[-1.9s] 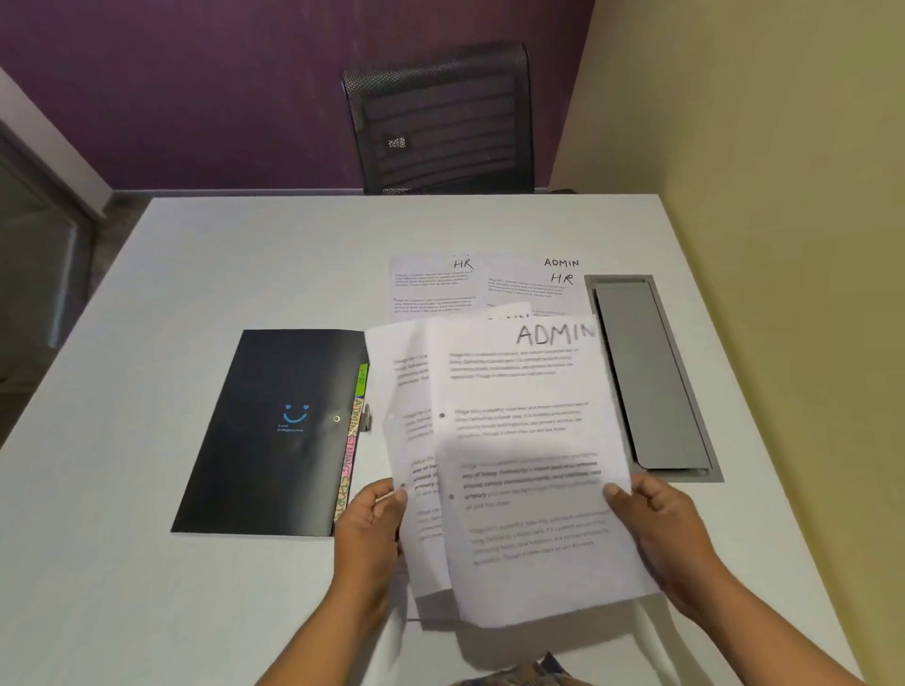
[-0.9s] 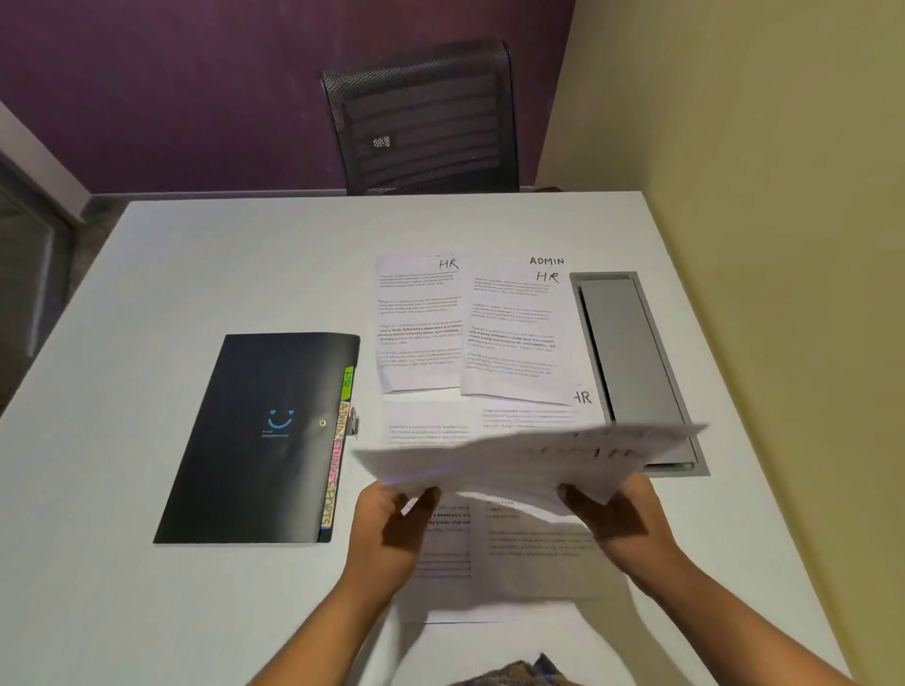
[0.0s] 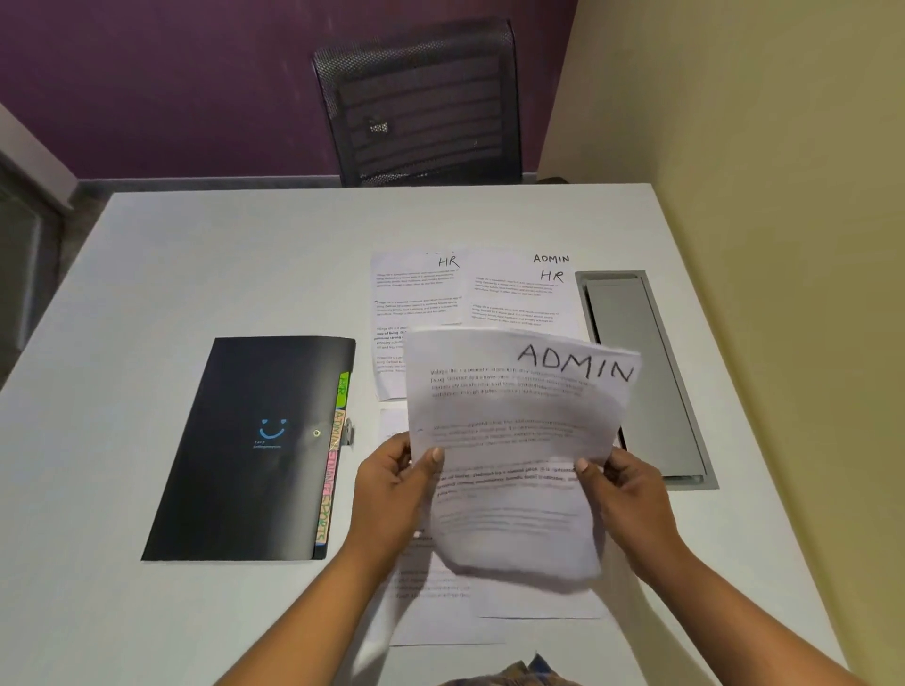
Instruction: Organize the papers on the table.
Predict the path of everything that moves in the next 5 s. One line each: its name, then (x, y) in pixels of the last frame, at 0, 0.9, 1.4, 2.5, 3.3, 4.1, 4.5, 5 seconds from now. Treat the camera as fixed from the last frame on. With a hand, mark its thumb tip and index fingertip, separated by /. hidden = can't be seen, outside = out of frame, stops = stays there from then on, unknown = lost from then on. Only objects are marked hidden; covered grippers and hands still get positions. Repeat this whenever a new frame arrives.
sheet marked ADMIN: (515, 453) (446, 348) (440, 354) (427, 356) (496, 309) hidden hidden hidden
sheet marked ADMIN: (523, 259) (523, 259) (556, 271) (555, 450) (515, 448) (520, 453) (512, 387) (531, 365)
sheet marked HR: (523, 308) (541, 328) (533, 330) hidden hidden (582, 323) stops
left hand: (439, 453)/(445, 442) (390, 398)/(395, 389) (389, 404)/(394, 395) (431, 465)/(436, 446) (468, 490)/(451, 455) (466, 470)/(465, 446) (451, 374)/(452, 377) (426, 354)/(376, 345)
right hand: (578, 465)/(568, 457) (542, 370)/(577, 364) (556, 342)/(567, 356) (651, 481)/(641, 474) (574, 476)/(567, 453) (557, 475)/(564, 446) (573, 420)/(564, 409) (576, 407)/(571, 395)

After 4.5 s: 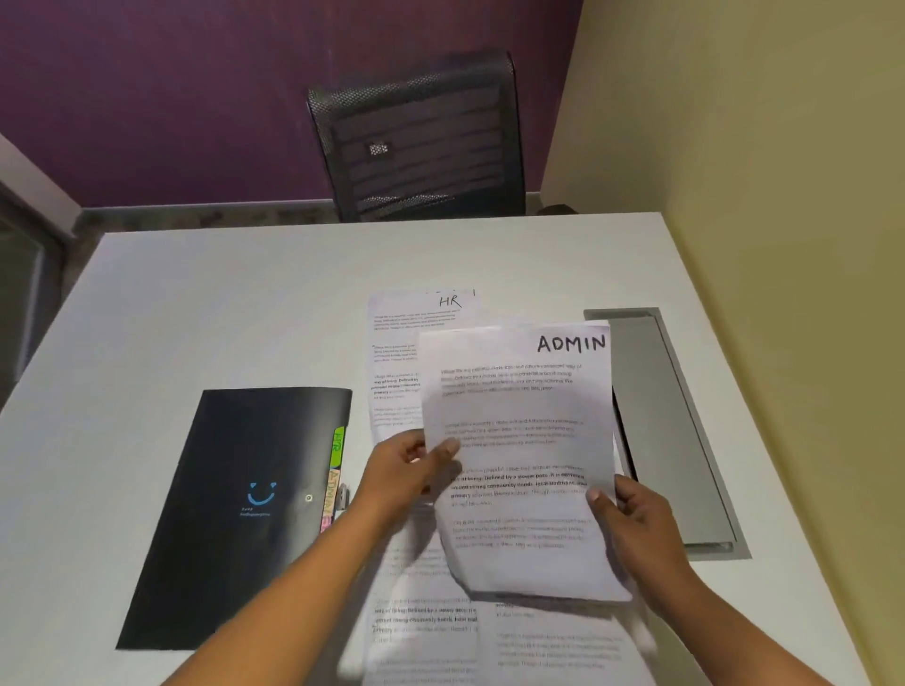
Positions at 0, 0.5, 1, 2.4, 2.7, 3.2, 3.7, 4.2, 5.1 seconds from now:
sheet marked ADMIN: hidden hidden hidden hidden hidden hidden (495, 346) (459, 345) hidden
sheet marked ADMIN: (520, 460) (543, 433) (551, 449) (548, 464) (535, 333) (558, 363) (582, 395) (547, 373) hidden
sheet marked ADMIN: hidden (440, 287) (463, 284) (365, 423) (484, 515) (487, 548) (499, 573) (505, 572) (528, 589)
sheet marked HR: (403, 361) (403, 361) (452, 362) hidden hidden hidden hidden hidden (398, 379)
left hand: (453, 444)/(454, 446) (427, 406)/(373, 396) (412, 388)/(408, 394) (259, 502)/(261, 491) (368, 574)/(363, 568) (416, 591)/(417, 550) (437, 620)/(434, 569) (446, 616)/(441, 566) (456, 586)/(462, 565)
right hand: (589, 492)/(578, 479) (591, 471)/(584, 457) (595, 491)/(591, 470) (586, 517)/(571, 507) (566, 523)/(558, 503) (573, 575)/(557, 543) (586, 567)/(571, 544) (573, 582)/(565, 564) (579, 592)/(592, 565)

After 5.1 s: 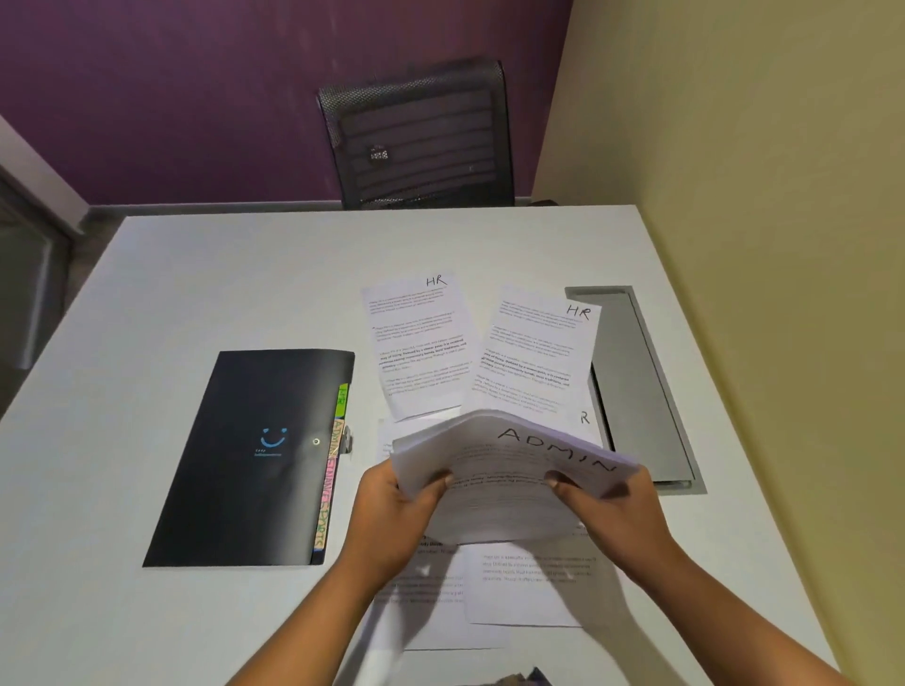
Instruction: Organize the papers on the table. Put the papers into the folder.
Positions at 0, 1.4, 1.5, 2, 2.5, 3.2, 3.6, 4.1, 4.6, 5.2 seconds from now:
black expanding folder with smiley logo: (256, 453) (224, 462) (228, 460) (205, 457) (171, 460) (169, 496) (160, 495) (158, 491) (162, 498) (188, 491)
sheet marked ADMIN: (506, 481) (458, 497) (458, 502) (435, 510) (395, 476) (360, 434) (327, 425) (291, 458) stops
left hand: (447, 475)/(452, 450) (339, 550)/(309, 505) (327, 549)/(288, 490) (274, 545)/(275, 502) (204, 526)/(190, 475) (205, 537)/(196, 543) (196, 535)/(185, 558) (190, 558)/(168, 575) (224, 549)/(203, 560) (230, 536)/(223, 541)
right hand: (547, 478)/(558, 456) (522, 491)/(511, 489) (521, 497)/(510, 492) (500, 513)/(488, 510) (458, 473)/(448, 470) (422, 431)/(421, 422) (391, 410)/(388, 411) (336, 416)/(334, 426) (298, 452)/(317, 412) (292, 485)/(307, 471)

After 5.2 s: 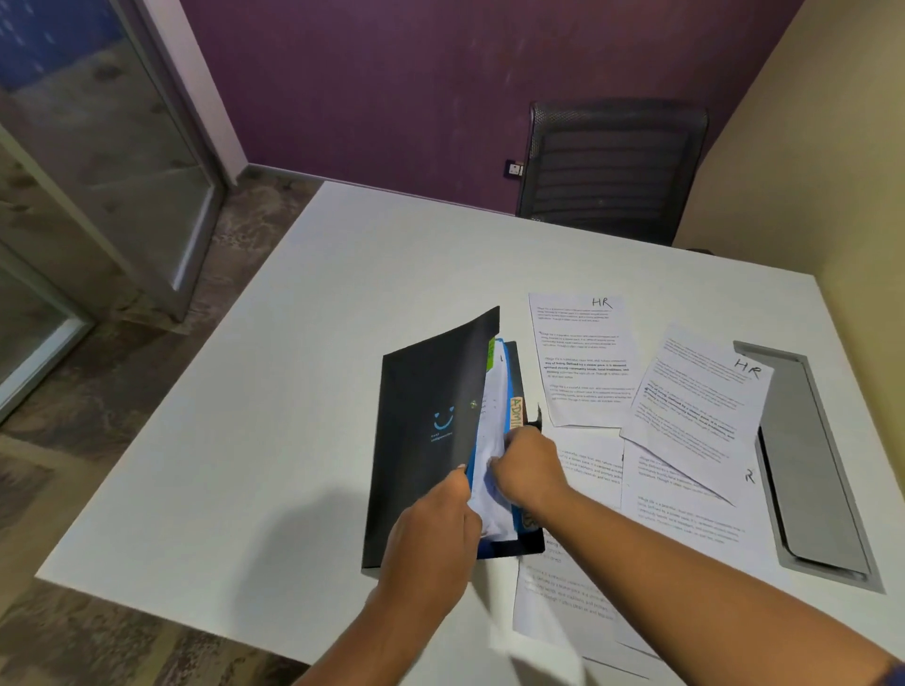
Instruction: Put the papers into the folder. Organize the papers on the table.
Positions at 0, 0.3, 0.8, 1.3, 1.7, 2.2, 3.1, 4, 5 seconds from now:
black expanding folder with smiley logo: (441, 436) (443, 434) (444, 425) (443, 433) (423, 427) (416, 427) stops
sheet marked ADMIN: (493, 431) (493, 428) (487, 403) (494, 426) hidden hidden hidden hidden hidden
sheet marked HR: (573, 552) (573, 552) (573, 552) (573, 552) (573, 552) (573, 552) (599, 539) (552, 522) (781, 442)
sheet marked HR: (690, 523) (690, 523) (690, 523) (690, 523) (690, 523) (690, 523) (737, 564) (732, 623) (764, 525)
left hand: (480, 487)/(466, 489) (473, 500)/(457, 496) (470, 494)/(467, 458) (484, 492)/(468, 474) (468, 507)/(469, 469) (505, 542)/(487, 486) (565, 574)/(533, 551) (493, 533)/(498, 540) (617, 510)/(631, 506)
right hand: (492, 457)/(501, 448) (477, 453)/(494, 444) (480, 447)/(487, 448) (486, 448)/(495, 444) (574, 499)/(575, 499) (710, 597)/(711, 590) (751, 587)/(778, 588) (759, 684)/(745, 669) (727, 534)/(737, 517)

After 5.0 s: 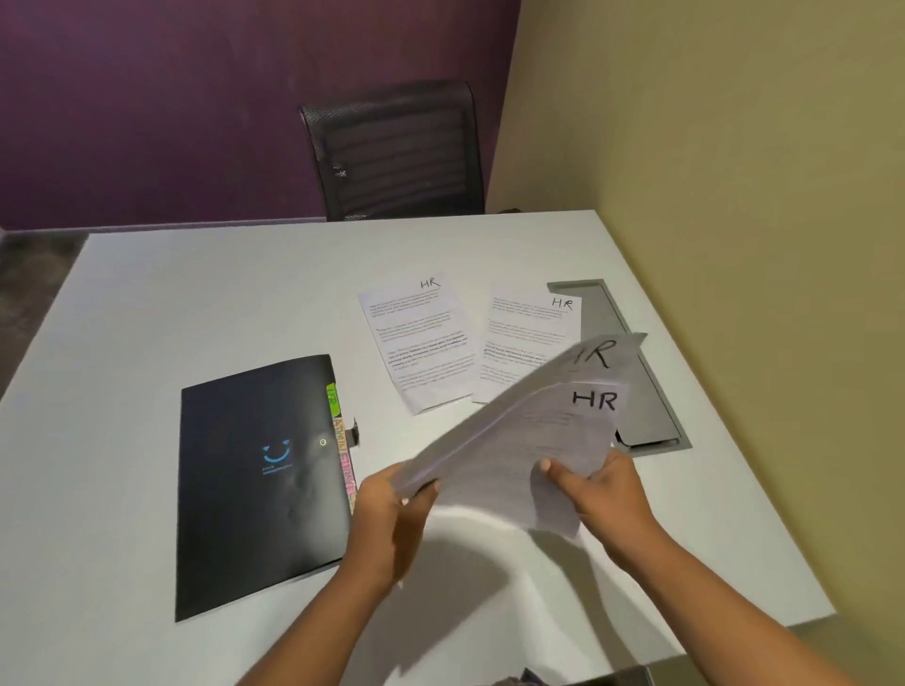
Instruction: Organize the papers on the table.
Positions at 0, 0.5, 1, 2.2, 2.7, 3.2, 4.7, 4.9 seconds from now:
sheet marked HR: (421, 342) (421, 342) (421, 342) (421, 342) (421, 342) (424, 346) (521, 441) (522, 448)
sheet marked HR: (526, 337) (526, 337) (526, 337) (518, 344) (541, 280) (538, 286) (504, 253) (494, 259)
sheet marked HR: (544, 371) (536, 430) hidden hidden hidden hidden hidden hidden
sheet marked HR: (530, 453) (546, 437) (552, 416) (616, 372) (582, 380) (574, 373) (579, 283) (571, 282)
left hand: (447, 481)/(451, 474) (472, 443)/(485, 431) (495, 406)/(502, 403) (505, 376)/(515, 383) (512, 406)/(524, 394) (459, 405)/(442, 401) (489, 393)/(479, 388) (485, 406)/(484, 391)
right hand: (542, 462)/(544, 445) (568, 447)/(566, 427) (602, 423)/(591, 423) (649, 411)/(639, 403) (613, 394)/(604, 389) (603, 385)/(599, 379) (581, 384)/(569, 378) (577, 381)/(569, 388)

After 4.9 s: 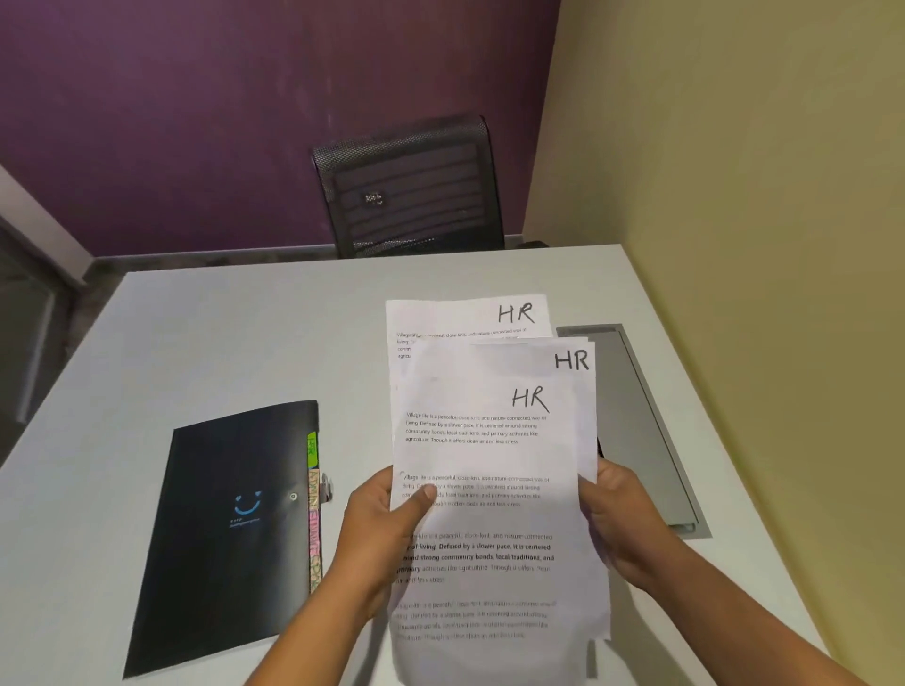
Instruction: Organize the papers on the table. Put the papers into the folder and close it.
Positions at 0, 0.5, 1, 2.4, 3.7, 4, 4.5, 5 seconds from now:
black expanding folder with smiley logo: (232, 523) (232, 523) (232, 523) (232, 523) (231, 516) (293, 505) (416, 494) (423, 486)
sheet marked HR: (491, 530) (488, 540) (498, 493) (485, 500) (459, 524) (468, 474) (524, 460) (517, 489)
sheet marked HR: (467, 318) (452, 316) (432, 303) hidden hidden hidden hidden hidden
sheet marked HR: hidden (513, 346) (500, 324) hidden hidden hidden hidden hidden
sheet marked HR: (530, 359) (542, 376) (522, 356) hidden hidden hidden hidden hidden
left hand: (433, 491)/(436, 472) (435, 503)/(434, 476) (450, 490)/(439, 459) (450, 535)/(445, 518) (287, 569)/(271, 576) (351, 568)/(325, 572) (386, 562)/(398, 580) (413, 558)/(410, 594)
right hand: (542, 468)/(539, 472) (554, 479)/(559, 456) (538, 487)/(539, 468) (514, 550)/(509, 525) (521, 535)/(505, 528) (538, 496)/(524, 484) (601, 483)/(582, 468) (585, 481)/(565, 490)

